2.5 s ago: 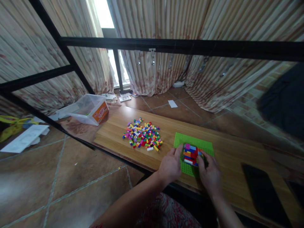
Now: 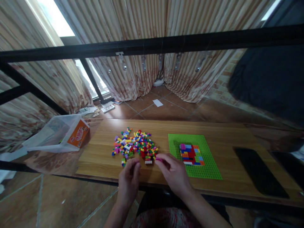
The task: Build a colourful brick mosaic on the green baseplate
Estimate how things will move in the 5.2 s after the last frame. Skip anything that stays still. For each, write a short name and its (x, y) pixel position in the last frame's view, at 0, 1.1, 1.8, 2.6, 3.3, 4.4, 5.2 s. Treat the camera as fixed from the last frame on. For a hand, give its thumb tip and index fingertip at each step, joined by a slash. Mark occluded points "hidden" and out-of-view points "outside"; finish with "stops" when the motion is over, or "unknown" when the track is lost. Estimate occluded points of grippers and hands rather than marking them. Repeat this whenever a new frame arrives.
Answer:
pink brick: (157, 158) (199, 157) (164, 176) (203, 149) (203, 161) (201, 159) (206, 162)
pink brick: hidden hidden (157, 170) (165, 168) (166, 170) (167, 170) (187, 178)
left hand: (139, 165)/(139, 162) (158, 161)/(161, 161) (165, 172)/(165, 173) (170, 168)/(169, 168) (173, 172)/(168, 173) (174, 172)/(169, 173) (196, 184)/(193, 184)
right hand: (158, 160)/(155, 159) (200, 161)/(197, 155) (164, 180)/(159, 172) (201, 153)/(200, 149) (201, 164)/(199, 160) (199, 163)/(197, 160) (194, 194)/(188, 182)

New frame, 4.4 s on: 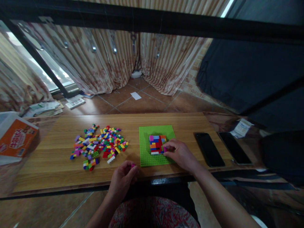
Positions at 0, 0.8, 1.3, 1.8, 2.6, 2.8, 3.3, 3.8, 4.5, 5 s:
pink brick: (133, 166) (150, 170) (163, 173) (169, 174) (166, 150) stops
pink brick: hidden hidden hidden hidden hidden hidden hidden hidden (70, 158) (114, 169)
left hand: (139, 166)/(136, 168) (157, 174)/(157, 173) (167, 177)/(164, 177) (167, 176)/(167, 181) (148, 172)/(148, 172) (149, 172)/(148, 172) (147, 175)/(147, 175) (78, 168)/(81, 163) (73, 159)/(70, 158) (114, 178)/(113, 174)
right hand: (165, 153)/(163, 150) (155, 184)/(151, 174) (166, 180)/(163, 176) (170, 178)/(168, 171) (166, 153)/(165, 149) (166, 153)/(164, 150) (166, 154)/(164, 152) (163, 162)/(163, 155) (131, 175)/(129, 173) (109, 173)/(112, 170)

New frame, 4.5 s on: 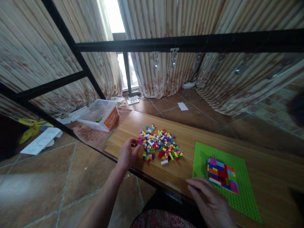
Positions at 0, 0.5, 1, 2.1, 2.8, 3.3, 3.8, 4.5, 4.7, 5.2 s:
pink brick: (138, 142) (176, 172) (176, 176) (254, 194) (236, 182) (236, 182) (234, 185) stops
small green brick: hidden (171, 172) (170, 173) (154, 149) hidden hidden hidden hidden hidden hidden
left hand: (140, 145)/(138, 142) (179, 181)/(173, 176) (177, 175)/(175, 178) (161, 149)/(158, 146) (175, 164)/(172, 160) (178, 167)/(176, 164) (177, 168)/(176, 166) (149, 163)/(146, 155) (148, 161)/(148, 154) (151, 159)/(153, 153)
right hand: (190, 188)/(185, 183) (174, 174)/(171, 171) (176, 174)/(172, 171) (244, 192)/(245, 188) (241, 189)/(235, 177) (239, 188)/(234, 178) (239, 191)/(237, 178) (189, 191)/(183, 184) (172, 170)/(167, 164) (172, 152)/(169, 148)

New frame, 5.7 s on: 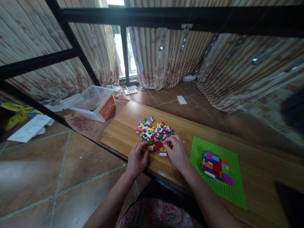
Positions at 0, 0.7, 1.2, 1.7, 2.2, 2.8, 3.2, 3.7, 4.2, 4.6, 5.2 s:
left hand: (148, 150)/(149, 144) (148, 154)/(150, 149) (149, 164)/(150, 159) (176, 171)/(173, 181) (174, 161)/(170, 167) (169, 144)/(166, 144) (176, 142)/(173, 141) (213, 152)/(214, 155) (211, 153)/(212, 154) (188, 154)/(192, 153) (158, 154)/(161, 154)
right hand: (166, 144)/(164, 143) (164, 146)/(161, 145) (165, 146)/(163, 147) (174, 179)/(171, 174) (217, 181)/(209, 174) (217, 154)/(213, 153) (215, 153)/(211, 144) (215, 154)/(211, 141) (215, 156)/(216, 144) (208, 158)/(202, 154) (170, 150)/(168, 151)

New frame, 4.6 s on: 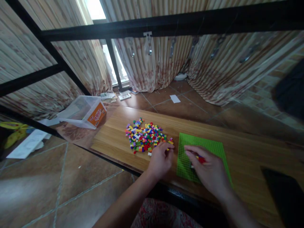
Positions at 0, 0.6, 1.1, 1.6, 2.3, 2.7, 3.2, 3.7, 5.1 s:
left hand: (172, 150)/(176, 149) (145, 154)/(148, 153) (149, 153)/(150, 152) (167, 171)/(163, 181) (164, 159)/(161, 163) (160, 155)/(158, 156) (157, 154)/(155, 155) (156, 154)/(153, 156) (148, 157)/(148, 152)
right hand: (188, 152)/(183, 149) (158, 149)/(156, 150) (159, 151)/(159, 153) (167, 176)/(164, 180) (213, 168)/(208, 162) (206, 153)/(201, 152) (199, 150)/(200, 149) (198, 150)/(197, 147) (155, 150)/(154, 153)

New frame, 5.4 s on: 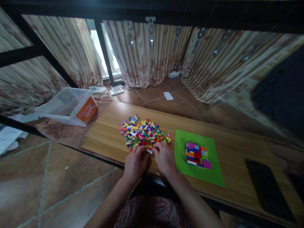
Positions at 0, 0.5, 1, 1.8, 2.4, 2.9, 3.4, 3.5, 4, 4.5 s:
green baseplate with brick mosaic: (198, 156) (198, 156) (198, 156) (198, 156) (198, 156) (198, 156) (198, 156) (198, 156) (203, 163) (204, 166)
left hand: (147, 155)/(147, 149) (150, 153)/(147, 148) (173, 162)/(168, 169) (179, 167)/(175, 170) (176, 168)/(175, 170) (174, 171)/(171, 173) (167, 177)/(165, 178) (167, 178)/(165, 179) (149, 175)/(150, 173) (149, 162)/(151, 162)
right hand: (153, 148)/(152, 151) (157, 145)/(153, 145) (172, 162)/(168, 163) (195, 147)/(194, 148) (193, 146)/(196, 147) (221, 146)/(215, 146) (204, 170)/(209, 156) (201, 172)/(210, 158) (194, 180)/(204, 168) (168, 154)/(165, 150)

